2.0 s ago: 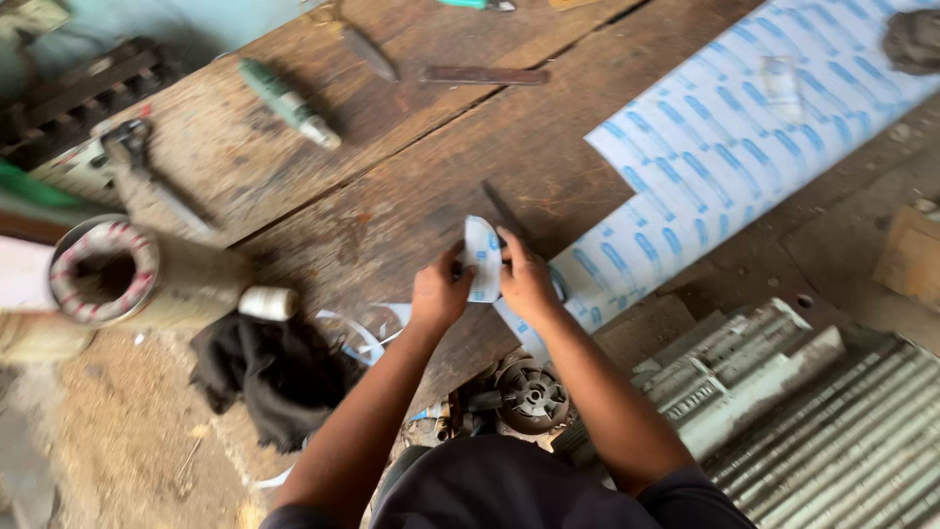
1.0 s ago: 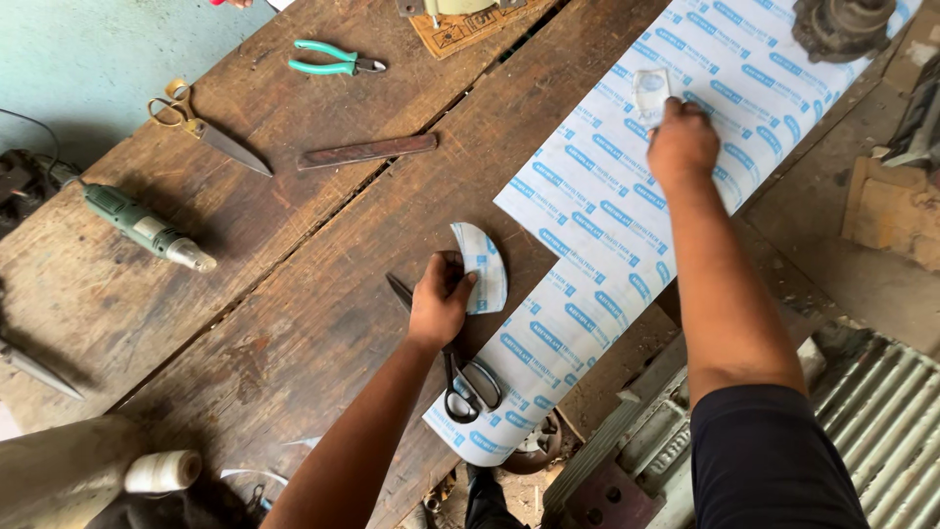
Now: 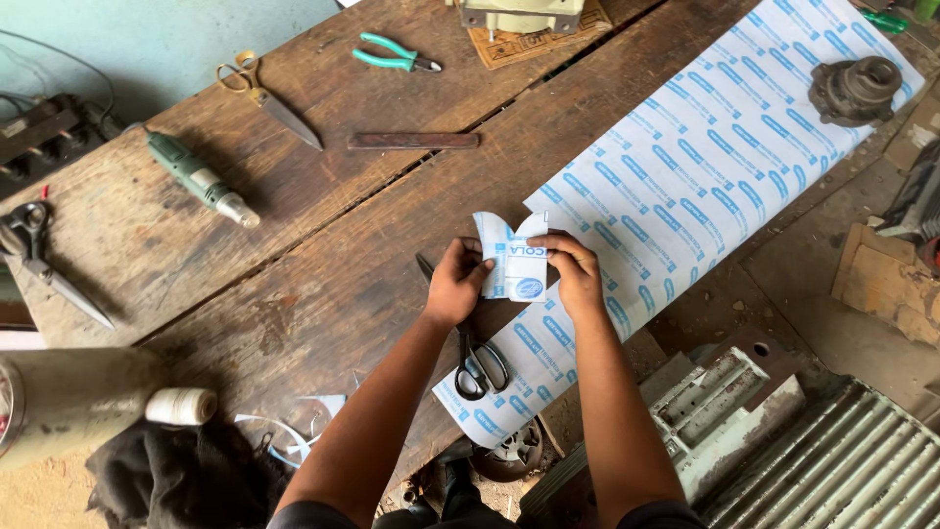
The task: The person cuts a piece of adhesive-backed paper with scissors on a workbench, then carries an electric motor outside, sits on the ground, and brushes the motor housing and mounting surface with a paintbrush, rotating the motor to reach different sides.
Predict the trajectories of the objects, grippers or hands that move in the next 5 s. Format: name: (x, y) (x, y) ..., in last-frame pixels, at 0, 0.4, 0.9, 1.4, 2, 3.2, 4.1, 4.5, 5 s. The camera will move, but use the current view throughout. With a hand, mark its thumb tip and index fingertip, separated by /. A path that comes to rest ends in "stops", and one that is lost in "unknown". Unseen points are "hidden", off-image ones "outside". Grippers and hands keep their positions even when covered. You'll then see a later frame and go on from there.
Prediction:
curved blue-printed paper cutout: (493, 253) (509, 263) (507, 264) (506, 270) (510, 267) (503, 283) (535, 189) (533, 155) (517, 153)
white paper cutout with round logo: (527, 259) (547, 303) (531, 316) (499, 318) (533, 344) (502, 354) (543, 228) (526, 158) (524, 175)
left hand: (495, 257)/(486, 245) (498, 289)/(490, 275) (486, 296)/(476, 285) (480, 303)/(466, 295) (482, 315)/(470, 302) (500, 340)/(486, 321) (517, 376)/(483, 361) (513, 344)/(487, 337) (499, 337)/(476, 327)
right hand: (551, 255)/(532, 244) (560, 272)/(562, 243) (562, 277)/(596, 249) (541, 295)/(563, 292) (569, 308)/(561, 303) (503, 314)/(515, 269) (544, 200)/(557, 178) (531, 135)/(557, 111) (527, 301)/(545, 291)

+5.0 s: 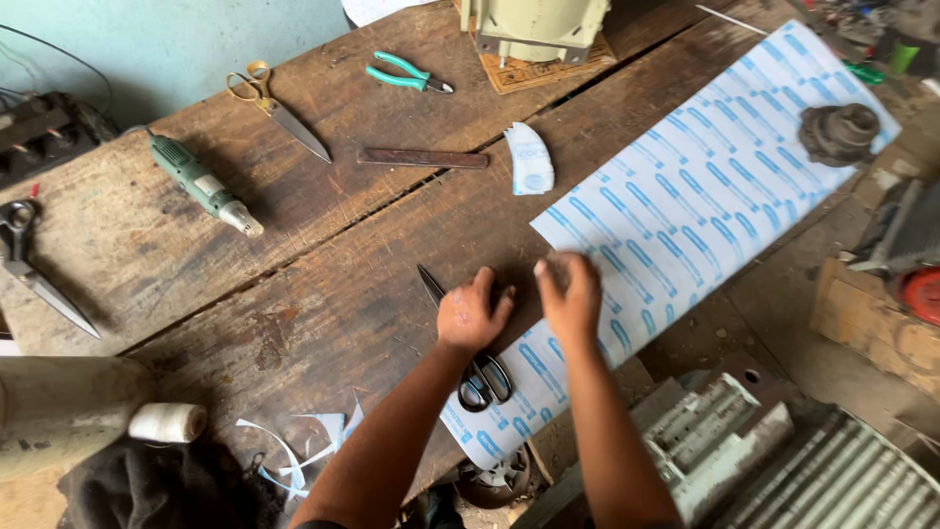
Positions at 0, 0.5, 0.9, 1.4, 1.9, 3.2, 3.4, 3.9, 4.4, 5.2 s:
white paper cutout with round logo: (532, 157) (532, 157) (532, 157) (524, 150) (556, 196) (540, 257) (540, 259) (541, 255) (544, 247) (544, 230)
black-handled scissors: (472, 357) (439, 390) (407, 369) stops
left hand: (512, 293)/(492, 285) (450, 380)/(441, 365) (465, 449)/(459, 400) (458, 412)/(452, 367) (453, 415)/(448, 371) (416, 454)/(412, 409) (419, 461)/(415, 414) (416, 459)/(414, 411) (416, 452)/(413, 404) (425, 444)/(421, 394)
right hand: (537, 262)/(552, 254) (509, 346)/(530, 328) (510, 238)/(541, 232) (513, 164)/(549, 150) (568, 205)/(576, 193) (539, 284)/(548, 286) (541, 289)/(551, 290) (540, 287)/(548, 290) (541, 277)/(552, 278) (546, 268)/(553, 251)

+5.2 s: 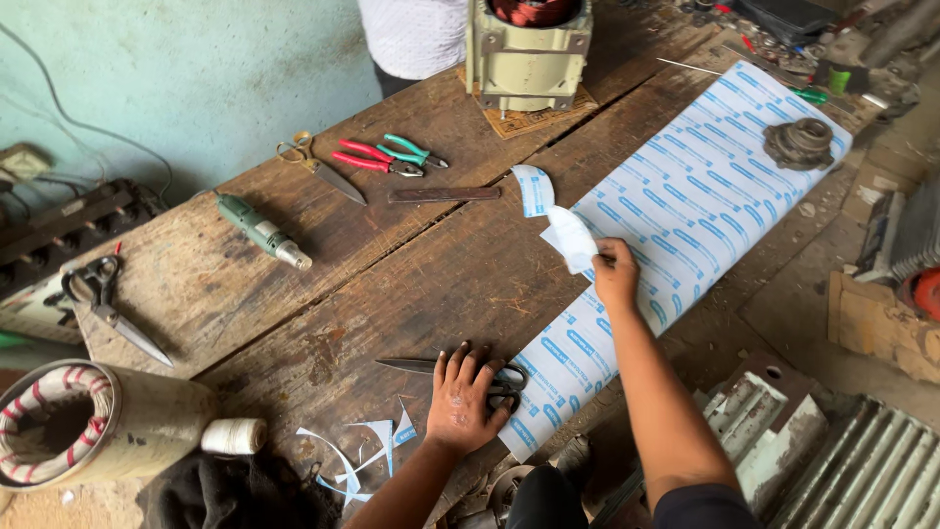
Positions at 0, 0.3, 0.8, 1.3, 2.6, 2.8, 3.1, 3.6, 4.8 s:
white paper cutout with round logo: (573, 238) (519, 190) (511, 210) stops
bunch of paper scraps: (360, 451) (360, 451) (360, 451) (388, 454) outside outside outside outside hidden
left hand: (509, 405)/(499, 361) (512, 384)/(502, 342) (505, 382)/(494, 337) outside/(326, 467) outside outside outside outside outside
right hand: (591, 246)/(596, 230) (536, 183)/(549, 176) (494, 234)/(506, 229) (443, 524)/(444, 474) outside outside outside outside outside

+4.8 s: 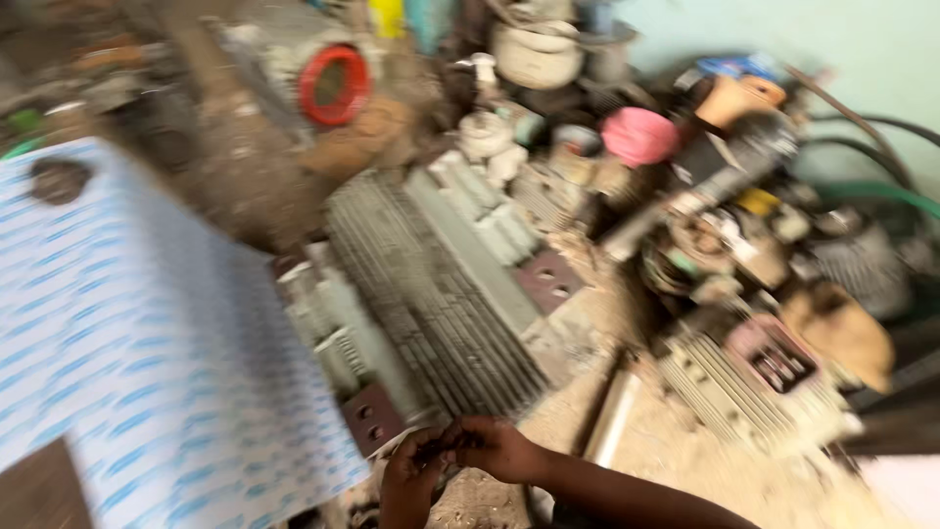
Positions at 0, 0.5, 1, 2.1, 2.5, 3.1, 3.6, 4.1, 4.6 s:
left hand: (456, 429)/(451, 418) (578, 260)/(577, 250) (525, 193)/(506, 164) (471, 124)/(448, 127) (446, 85)/(433, 99) outside outside (27, 6)/(11, 7) (7, 17)/outside
right hand: (454, 457)/(445, 446) (590, 271)/(575, 260) (660, 224)/(646, 218) (483, 17)/(476, 25) (435, 1)/(421, 2) outside outside outside (12, 12)/outside

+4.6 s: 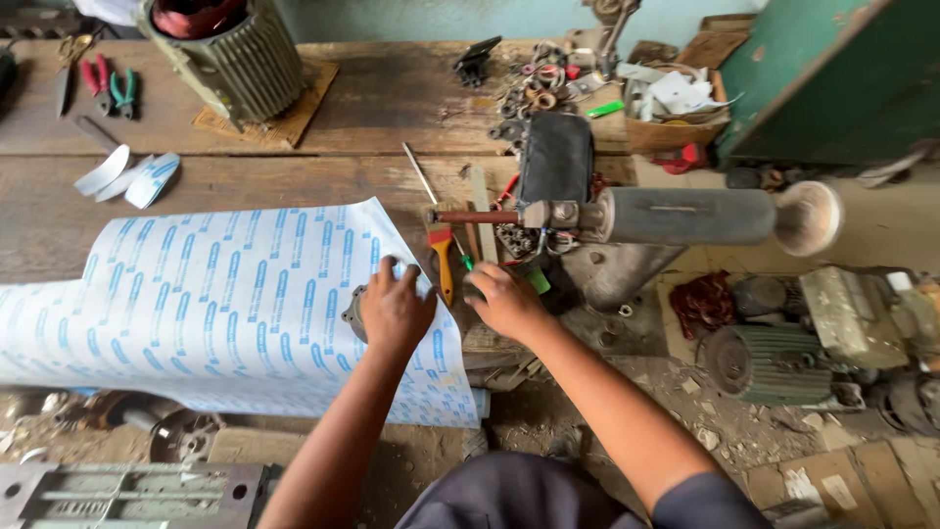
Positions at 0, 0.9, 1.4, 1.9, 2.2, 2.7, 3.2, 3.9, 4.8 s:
paintbrush with orange handle: (442, 257) (486, 300) outside outside outside outside outside outside outside
left hand: (434, 294)/(420, 278) (443, 275)/(428, 256) outside outside outside outside outside outside outside
right hand: (468, 300)/(471, 280) (504, 314)/(492, 294) outside outside outside outside outside outside outside

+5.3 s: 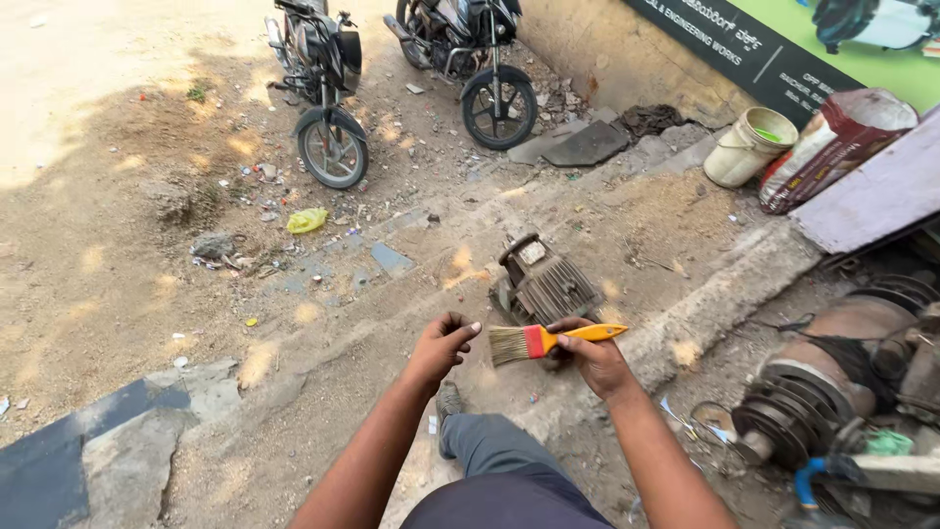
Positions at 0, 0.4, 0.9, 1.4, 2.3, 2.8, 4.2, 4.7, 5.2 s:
paintbrush with orange handle: (552, 341) (481, 230) (473, 176) (523, 204) (538, 206) (524, 244) (545, 226) (558, 220) (552, 230)
left hand: (481, 322)/(476, 323) (315, 187)/(404, 233) (262, 57)/(312, 78) (472, 139)/(472, 146) (548, 208)/(556, 214) (553, 250)/(581, 252) (560, 272)/(596, 268) stops
right hand: (559, 333)/(548, 321) (483, 222)/(476, 217) (478, 172)/(475, 167) (531, 195)/(532, 197) (553, 209)/(556, 211) (528, 245)/(530, 248) (546, 222)/(542, 224) (560, 217)/(556, 218) (551, 228)/(549, 231)

